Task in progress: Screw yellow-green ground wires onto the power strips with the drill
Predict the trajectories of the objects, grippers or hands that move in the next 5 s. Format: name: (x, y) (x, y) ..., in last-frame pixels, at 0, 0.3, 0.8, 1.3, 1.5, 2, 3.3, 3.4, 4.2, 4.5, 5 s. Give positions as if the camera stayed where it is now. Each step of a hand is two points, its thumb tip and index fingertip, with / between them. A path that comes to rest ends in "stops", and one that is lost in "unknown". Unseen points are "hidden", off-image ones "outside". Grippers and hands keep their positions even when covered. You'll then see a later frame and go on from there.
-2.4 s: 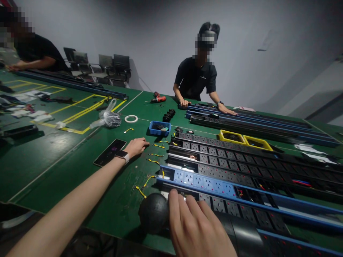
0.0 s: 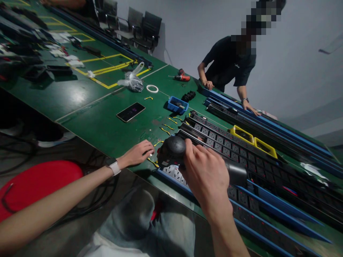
black cordless drill: (182, 156) (184, 158) (185, 161) (190, 162) (190, 170) (185, 180) (187, 163) (186, 162) (190, 158) (184, 159) (181, 158)
left hand: (152, 151)/(154, 153) (148, 147)/(152, 146) (151, 148)/(154, 149) (151, 148)/(155, 145) (151, 149)/(157, 147) (153, 146)/(157, 140) (151, 161)/(149, 161) stops
right hand: (188, 158)/(186, 152) (188, 161)/(187, 155) (188, 162)/(187, 155) (192, 165)/(193, 157) (192, 169)/(191, 158) (192, 178)/(187, 162) (190, 160)/(188, 156) (192, 162)/(188, 155) (194, 161)/(193, 150) (189, 158)/(186, 151) (187, 158)/(185, 150)

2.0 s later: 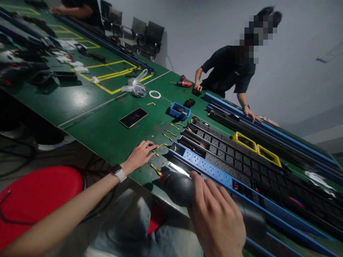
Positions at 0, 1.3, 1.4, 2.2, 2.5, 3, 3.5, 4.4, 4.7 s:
black cordless drill: (190, 193) (192, 173) (191, 172) (194, 168) (189, 169) (186, 168) (188, 169) (186, 176) (194, 165)
left hand: (155, 152)/(159, 146) (153, 168)/(151, 168) (153, 168)/(151, 168) (153, 169)/(151, 168) (151, 167)/(151, 166) stops
right hand: (197, 190)/(192, 172) (194, 170)/(193, 166) (197, 172)/(193, 165) (198, 171)/(197, 159) (194, 169)/(191, 161) (192, 168)/(189, 160) (195, 170)/(190, 163) (192, 175)/(191, 169) (201, 173)/(202, 162)

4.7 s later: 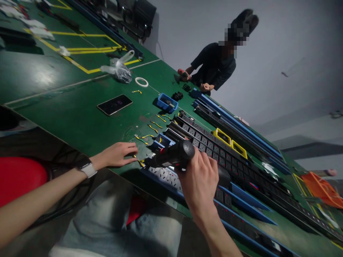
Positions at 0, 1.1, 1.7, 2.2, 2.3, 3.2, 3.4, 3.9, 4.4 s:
black cordless drill: (178, 156) (175, 160) (173, 156) (175, 152) (176, 152) (168, 159) (168, 157) (171, 153) (172, 160)
right hand: (184, 163)/(186, 153) (183, 157)/(179, 153) (180, 153)/(177, 152) (183, 153)/(179, 146) (182, 154)/(179, 146) (174, 153)/(172, 150) (175, 152)/(172, 150) (180, 152)/(175, 148) (177, 154)/(174, 154)

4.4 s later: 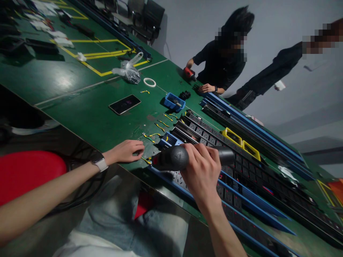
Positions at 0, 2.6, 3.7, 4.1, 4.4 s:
black cordless drill: (178, 158) (178, 157) (229, 178) (232, 200) (223, 196)
right hand: (183, 152)/(181, 151) (179, 154)/(173, 141) (217, 181)/(255, 172) (220, 198)/(234, 197) (213, 195)/(229, 195)

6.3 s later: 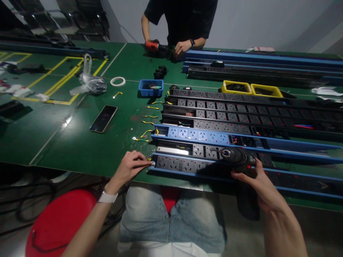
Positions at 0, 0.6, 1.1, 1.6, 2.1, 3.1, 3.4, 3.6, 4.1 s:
black cordless drill: (241, 163) (241, 163) (240, 162) (239, 162) (238, 163) (235, 161) stops
left hand: (147, 165)/(152, 163) (147, 166)/(150, 163) (148, 166)/(150, 163) (148, 166)/(150, 163) (146, 168)/(155, 164) (147, 166)/(151, 163) (146, 166)/(150, 164) (146, 165)/(150, 164) (148, 152)/(152, 149)
right hand: (231, 171)/(244, 155) (230, 171)/(244, 154) (229, 170)/(245, 154) (227, 170)/(245, 154) (227, 170)/(245, 154) (224, 170)/(245, 154) (221, 170)/(245, 154) (220, 168)/(247, 154) (221, 167)/(245, 153)

